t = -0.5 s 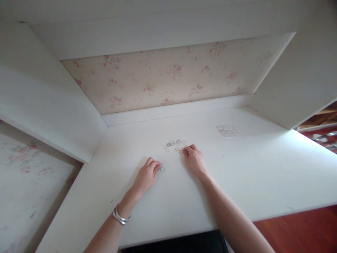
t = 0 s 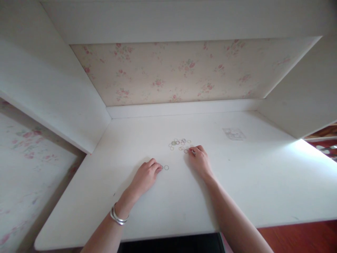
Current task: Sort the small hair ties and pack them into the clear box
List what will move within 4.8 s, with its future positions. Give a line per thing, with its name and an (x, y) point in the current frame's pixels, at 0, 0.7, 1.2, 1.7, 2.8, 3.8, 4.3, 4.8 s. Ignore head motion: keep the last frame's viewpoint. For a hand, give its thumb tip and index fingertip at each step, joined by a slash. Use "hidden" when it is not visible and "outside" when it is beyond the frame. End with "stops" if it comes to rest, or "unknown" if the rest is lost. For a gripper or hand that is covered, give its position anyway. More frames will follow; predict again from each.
pale green hair tie: (190, 150) (165, 168) (163, 168) (166, 168) stops
dark gray hair tie: (186, 151) (186, 151) (186, 151) (185, 152) (172, 167) (161, 168) hidden hidden
left hand: (160, 168)/(162, 170) (151, 162)/(154, 163) (152, 162)/(154, 163) (153, 161)/(155, 163) (153, 162)/(155, 165) (154, 163)/(155, 164) (154, 163)/(155, 164) (165, 155)/(166, 156)
right hand: (190, 151)/(188, 151) (166, 167)/(164, 167) (162, 169)/(161, 171) (186, 154)/(184, 153) (174, 166)/(171, 169) (163, 170)/(161, 171) (171, 163)/(169, 164) (187, 153)/(184, 155)

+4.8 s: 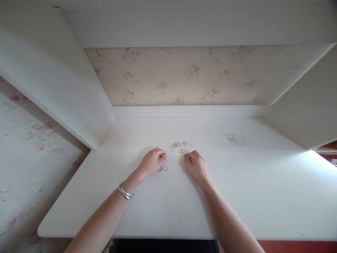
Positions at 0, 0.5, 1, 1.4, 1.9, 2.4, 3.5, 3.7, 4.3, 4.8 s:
pink hair tie: (171, 148) (170, 148) (169, 148) (168, 154) (170, 169) stops
yellow hair tie: (172, 150) (172, 150) (172, 150) (172, 150) (172, 150) (174, 153) (175, 169) stops
left hand: (165, 155)/(166, 157) (169, 150)/(170, 150) (168, 152)/(170, 150) (169, 155)/(169, 157) (171, 169)/(171, 171) (157, 155)/(159, 156) (158, 157)/(160, 158) (159, 157)/(161, 159) (174, 156)/(176, 156) (184, 152)/(185, 154)
right hand: (187, 156)/(184, 157) (188, 155)/(184, 156) (187, 156)/(184, 156) (186, 156)/(183, 156) (186, 156)/(183, 157) (175, 161)/(173, 153) (176, 170)/(175, 171) (180, 166)/(178, 168) (185, 161)/(183, 152) (189, 156)/(187, 155)

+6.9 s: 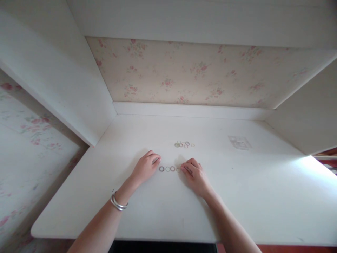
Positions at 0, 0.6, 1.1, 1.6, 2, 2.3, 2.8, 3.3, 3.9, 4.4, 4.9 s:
pink hair tie: (186, 146) (186, 146) (186, 146) (186, 146) (186, 146) (186, 146) (186, 148) (172, 168) (174, 168) hidden hidden
left hand: (160, 159)/(161, 160) (159, 160)/(161, 161) (159, 159)/(161, 160) (159, 160)/(161, 161) (159, 160)/(161, 161) (159, 159)/(161, 161) (158, 159)/(161, 162) (158, 160)/(161, 161) (159, 159)/(161, 160) (182, 150)/(183, 150) (184, 147)/(183, 148)
right hand: (183, 167)/(180, 168) (180, 169)/(177, 170) (176, 173)/(171, 170) (176, 172)/(172, 172) (178, 170)/(173, 168) (186, 160)/(182, 158) (187, 151)/(185, 152) (175, 170)/(172, 170) (179, 168)/(175, 168) (193, 156)/(189, 157) (194, 155)/(190, 155)

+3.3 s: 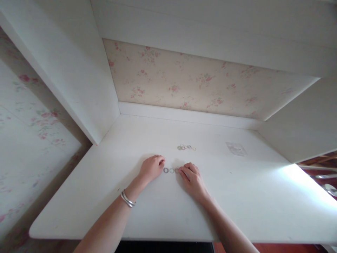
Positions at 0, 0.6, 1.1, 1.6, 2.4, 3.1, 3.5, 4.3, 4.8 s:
brownish pink hair tie: (183, 148) (183, 148) (185, 148) (186, 148) (181, 170) hidden hidden hidden hidden
pink hair tie: hidden hidden hidden hidden (189, 150) (187, 149) (187, 157) (178, 169) hidden
left hand: (164, 162)/(166, 163) (164, 161)/(166, 162) (186, 153)/(186, 153) (187, 150)/(186, 151) (181, 171)/(181, 172) (168, 160)/(169, 161) (165, 159)/(167, 159) stops
right hand: (181, 171)/(178, 171) (185, 169)/(181, 169) (198, 159)/(194, 160) (199, 158)/(194, 158) (197, 157)/(193, 158) (186, 157)/(185, 151) (187, 159)/(184, 160) (180, 171)/(176, 171) (189, 151)/(187, 148)

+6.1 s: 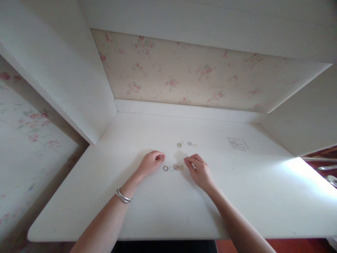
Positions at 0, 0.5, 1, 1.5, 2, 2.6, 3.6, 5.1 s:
yellow hair tie: (194, 145) (195, 147) (182, 166) (182, 167) (182, 167) (182, 167) (182, 167) hidden
gray hair tie: (189, 143) (189, 143) (189, 143) (189, 143) (191, 142) (190, 143) (168, 168) (166, 168)
tan hair tie: hidden hidden hidden (190, 144) (190, 144) (190, 144) (190, 144) (177, 166)
left hand: (164, 157)/(166, 157) (164, 157)/(166, 157) (164, 157)/(166, 157) (168, 156)/(169, 157) (191, 145)/(190, 145) (191, 143)/(190, 145) (167, 171)/(169, 171) (160, 161)/(161, 163)
right hand: (187, 161)/(184, 161) (196, 149)/(194, 150) (186, 168)/(182, 169) (195, 161)/(191, 162) (203, 157)/(198, 157) (203, 157)/(198, 158) (200, 159)/(196, 159) (182, 168)/(178, 168)

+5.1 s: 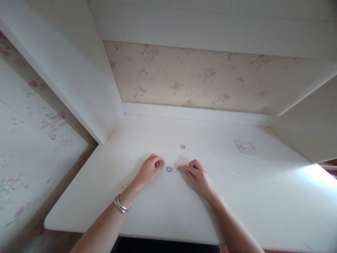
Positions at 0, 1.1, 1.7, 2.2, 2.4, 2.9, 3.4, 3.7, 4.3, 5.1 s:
blue-gray hair tie: (185, 144) (185, 144) (187, 143) (187, 142) (180, 143) (171, 170) (170, 168) (170, 168) (170, 168) hidden
yellow hair tie: hidden hidden hidden hidden hidden (183, 147) (183, 147) (183, 146) (193, 150) (189, 161)
left hand: (163, 162)/(164, 164) (161, 158)/(163, 160) (189, 143)/(187, 144) (188, 140)/(188, 142) (182, 142)/(182, 144) (170, 170)/(172, 172) (168, 169)/(171, 169) (166, 165)/(169, 166) (166, 165)/(168, 164) (168, 169)/(171, 166)
right hand: (185, 170)/(181, 169) (194, 163)/(191, 161) (203, 159)/(198, 158) (205, 158)/(199, 157) (203, 158)/(199, 157) (201, 160)/(197, 159) (195, 160)/(192, 156) (184, 151)/(182, 147) (201, 154)/(198, 150) (191, 161)/(188, 161)

